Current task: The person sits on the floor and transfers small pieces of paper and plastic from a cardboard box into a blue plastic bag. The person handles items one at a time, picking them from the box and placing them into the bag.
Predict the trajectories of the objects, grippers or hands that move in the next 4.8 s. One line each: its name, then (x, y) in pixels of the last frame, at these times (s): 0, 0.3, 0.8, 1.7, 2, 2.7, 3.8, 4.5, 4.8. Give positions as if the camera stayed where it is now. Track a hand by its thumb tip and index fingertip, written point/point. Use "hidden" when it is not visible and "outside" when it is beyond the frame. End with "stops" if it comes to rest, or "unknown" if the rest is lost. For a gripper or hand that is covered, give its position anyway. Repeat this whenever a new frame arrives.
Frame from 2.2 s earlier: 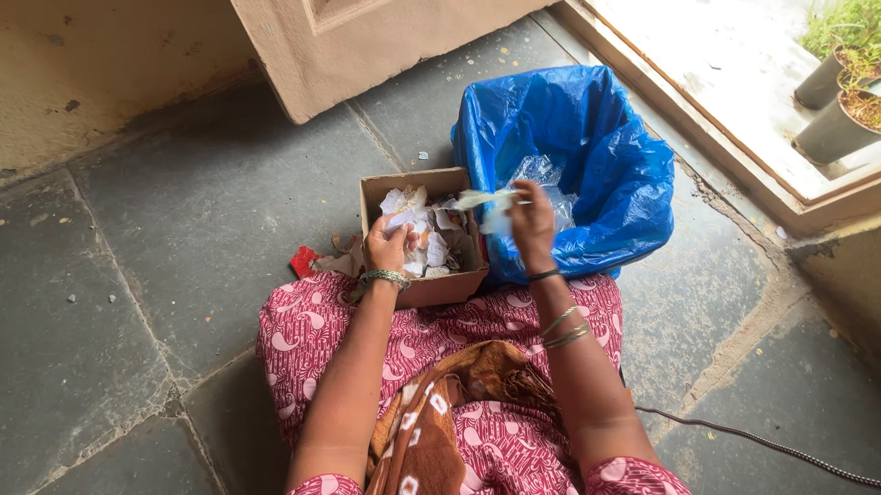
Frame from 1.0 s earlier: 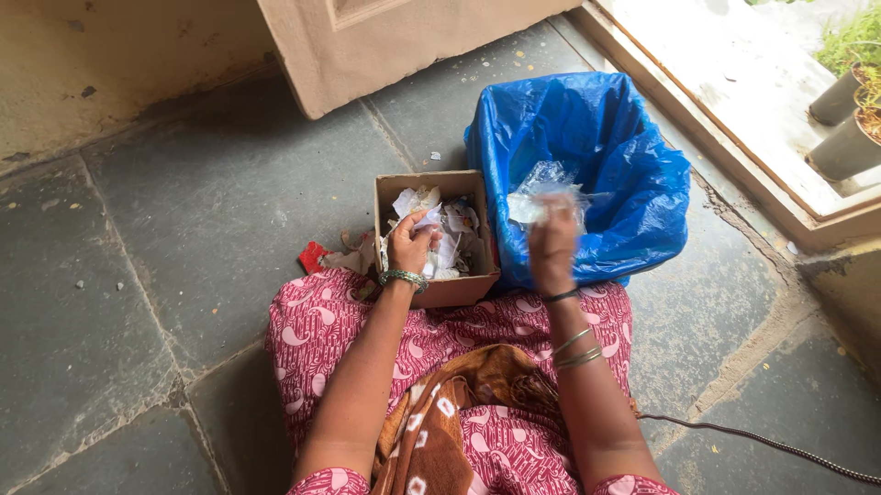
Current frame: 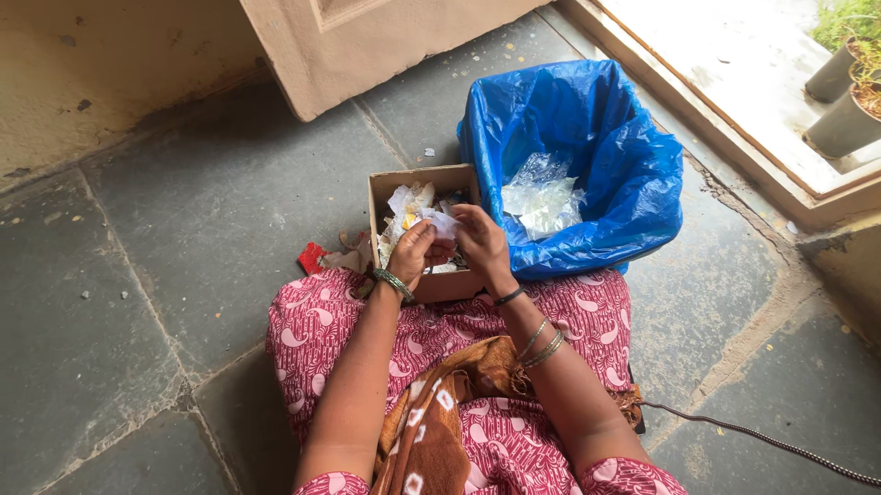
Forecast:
small white paper square: (438, 223) (556, 199) (571, 178) stops
clear crinkled plastic sheet: hidden hidden hidden (443, 226) (434, 219) (423, 220) (534, 205) (534, 205) hidden
yellow wrapper: hidden hidden hidden (404, 201) (391, 192) (384, 208) (422, 230) (430, 225) (519, 207)
small tan cardboard square: hidden hidden hidden hidden hidden hidden (450, 225) (532, 227) (532, 227)
left hand: (430, 226)/(442, 228) (382, 205)/(386, 202) (423, 203)/(396, 178) (412, 203)/(404, 198) (398, 194)/(390, 191) (396, 211)/(387, 206) (424, 225)/(423, 208) (431, 222)/(428, 215) (431, 221)/(432, 212)
right hand: (457, 226)/(457, 208) (551, 199)/(555, 183) (536, 212)/(543, 196) (531, 214)/(532, 215) (529, 216)/(530, 217) (444, 230)/(447, 213) (460, 233)/(453, 218) (450, 230)/(448, 214) (537, 209)/(541, 195)

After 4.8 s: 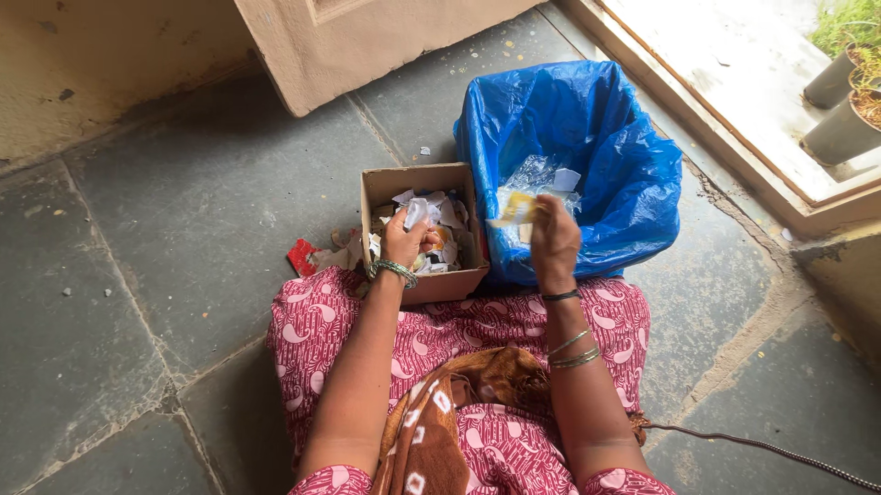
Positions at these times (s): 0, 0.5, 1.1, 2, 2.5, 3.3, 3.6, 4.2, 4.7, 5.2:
white paper scrap: (416, 212) (431, 218) (519, 215) (519, 215) hidden hidden hidden hidden hidden hidden
folded white paper scrap: hidden hidden hidden (448, 210) (488, 208) (524, 175) stops
orange wrapper: hidden hidden hidden (445, 226) (441, 217) (468, 226) hidden hidden hidden hidden
crumpled white paper scrap: hidden hidden hidden (427, 213) (424, 199) (431, 200) (439, 204) (492, 212) (519, 209) (519, 209)
left hand: (427, 221)/(428, 211) (441, 237)/(446, 238) (440, 241)/(426, 206) (440, 236)/(440, 215) (429, 220)/(428, 205) (429, 217)/(431, 208) (432, 221)/(436, 214) (439, 228)/(444, 222) (439, 225)/(442, 216) (427, 271)/(416, 208)
right hand: (534, 210)/(539, 196) (454, 227)/(450, 213) (523, 226)/(529, 209) (466, 222)/(463, 209) (505, 217)/(506, 205) (494, 227)/(496, 209) (542, 217)/(550, 198) (513, 221)/(511, 205) (472, 234)/(471, 216) (531, 226)/(543, 204)

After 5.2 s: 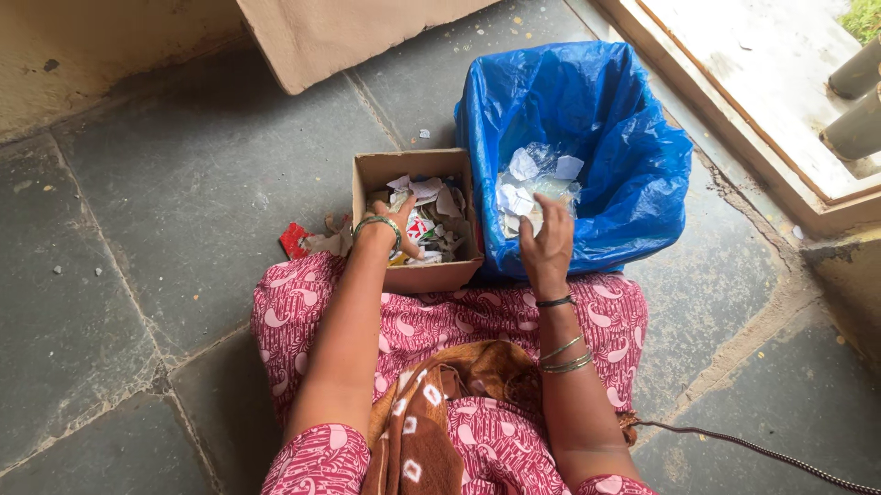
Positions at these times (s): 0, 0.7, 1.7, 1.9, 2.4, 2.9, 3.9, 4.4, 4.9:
pale yellow plastic piece: hidden (413, 229) (426, 230) (438, 235) (530, 216) (523, 221) hidden hidden hidden
corrugated cardboard strip: hidden (417, 163) (409, 152) (408, 149) (419, 162) (429, 174) (453, 166) (495, 174) (544, 202)
green, red and white wrapper: (417, 227) (426, 197) (429, 182) (429, 182) (438, 196) (444, 202) (440, 236) (434, 235) (434, 222)
yellowish clear plastic wrapper: hidden (400, 164) (393, 162) (393, 159) (405, 167) (413, 176) (433, 180) (428, 180) (412, 171)
pale lilac paper scrap: hidden hidden hidden hidden hidden hidden (429, 195) (425, 196) (415, 183)
left hand: (418, 259)/(409, 194) (404, 210)/(402, 187) (408, 203)/(405, 179) (407, 205)/(405, 181) (412, 213)/(416, 193) (413, 215)/(420, 196) (410, 221)/(424, 219) (406, 221)/(421, 220) (408, 217)/(419, 208)
right hand: (525, 217)/(539, 194) (519, 220)/(520, 213) (458, 223)/(451, 217) (466, 233)/(462, 227) (550, 214)/(550, 196) (434, 248)/(436, 247) (481, 202)/(480, 186) (518, 192)/(521, 172) (448, 230)/(450, 210)

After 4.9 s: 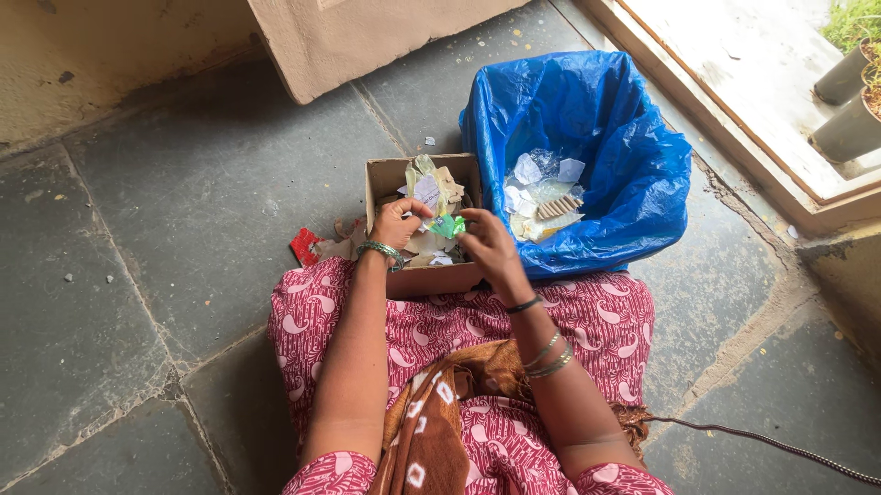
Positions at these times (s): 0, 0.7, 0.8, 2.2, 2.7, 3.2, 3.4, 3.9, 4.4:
green, red and white wrapper: (447, 227) (523, 230) (523, 230) (523, 230) hidden hidden hidden hidden hidden
yellowish clear plastic wrapper: (424, 179) (440, 187) (447, 189) (436, 187) (444, 191) (445, 194) (452, 200) (454, 194) (451, 203)
brown cardboard piece: hidden (461, 187) (467, 189) (534, 203) (536, 224) hidden hidden hidden hidden
tan cardboard piece: hidden hidden hidden (454, 205) (471, 215) (522, 221) stops
pale lilac paper scrap: (427, 190) (436, 195) (440, 200) (430, 194) (437, 198) (441, 200) (447, 207) (451, 211) (552, 202)
left hand: (420, 223)/(431, 215) (424, 224)/(437, 221) (427, 226)/(440, 225) (431, 212)/(424, 207) (435, 217)/(431, 211) (437, 217)/(434, 209) (441, 221)/(439, 208) (447, 225)/(443, 204) (443, 219)/(440, 196)
right hand: (461, 234)/(462, 215) (543, 220)/(545, 204) (504, 216)/(505, 199) (541, 204)/(548, 183) (485, 221)/(488, 201) (547, 209)/(552, 190) (473, 215)/(477, 200) (467, 211)/(478, 189) (569, 202)/(583, 185)

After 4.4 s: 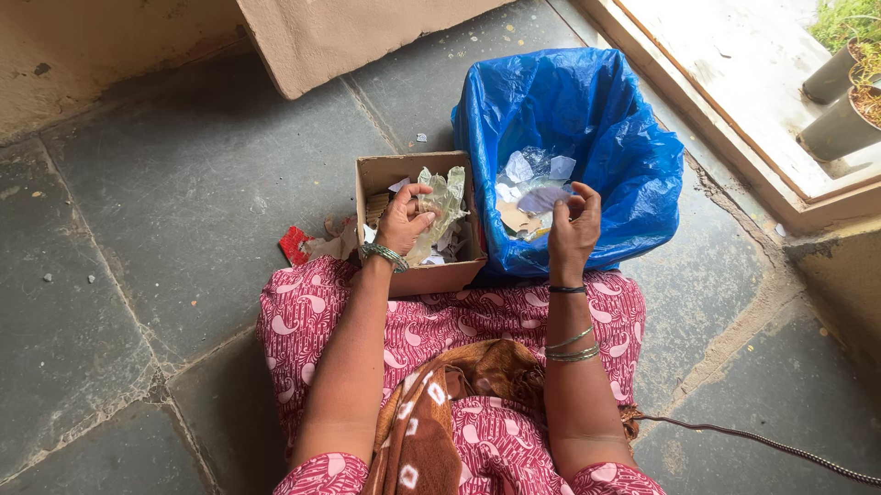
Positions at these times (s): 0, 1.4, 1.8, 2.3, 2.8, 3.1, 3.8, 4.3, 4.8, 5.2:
yellowish clear plastic wrapper: (440, 199) (556, 196) (556, 196) (556, 196) (556, 196) (556, 196) (556, 196) (556, 196) hidden hidden
bluish white plastic piece: hidden hidden hidden hidden (430, 214) (429, 213) (413, 233) (486, 197) (546, 200) (546, 200)
left hand: (432, 216)/(430, 192) (417, 233)/(437, 222) (437, 269)/(445, 206) (419, 234)/(440, 208) (394, 205)/(387, 185) (401, 213)/(388, 191) (398, 214)/(392, 201) (399, 211)/(388, 196) (403, 213)/(396, 197) (406, 212)/(394, 193)
right hand: (559, 199)/(573, 182) (551, 211)/(566, 192) (552, 208)/(566, 188) (557, 208)/(570, 189) (586, 219)/(582, 208) (437, 224)/(458, 199) (429, 237)/(418, 218) (502, 205)/(508, 191) (492, 208)/(488, 196) (444, 223)/(455, 199)

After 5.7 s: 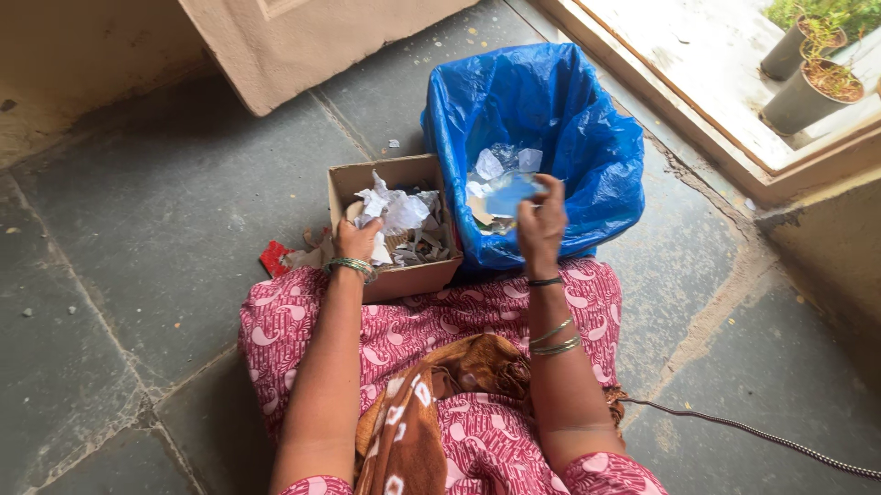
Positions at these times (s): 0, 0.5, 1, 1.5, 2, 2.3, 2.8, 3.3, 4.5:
large white paper scrap: (405, 210) (406, 211) (424, 216) (515, 182) (508, 191) hidden hidden hidden hidden
thin translucent white scrap: hidden hidden hidden (414, 210) (422, 217) (457, 203) (510, 192) (510, 192) hidden
long crumpled white paper: (376, 197) (382, 199) (387, 214) (397, 218) (399, 222) (406, 220) (400, 212) (387, 203) (449, 205)
small corrugated cardboard scrap: hidden hidden hidden hidden hidden hidden (401, 252) (411, 232) (529, 189)
right hand: (528, 201)/(539, 173) (414, 222)/(424, 199) (455, 221)/(454, 202) (546, 197)/(558, 173) (443, 211)/(442, 192) (503, 200)/(500, 188) (425, 237)/(430, 220) (419, 226)/(421, 214) (470, 202)/(475, 184)

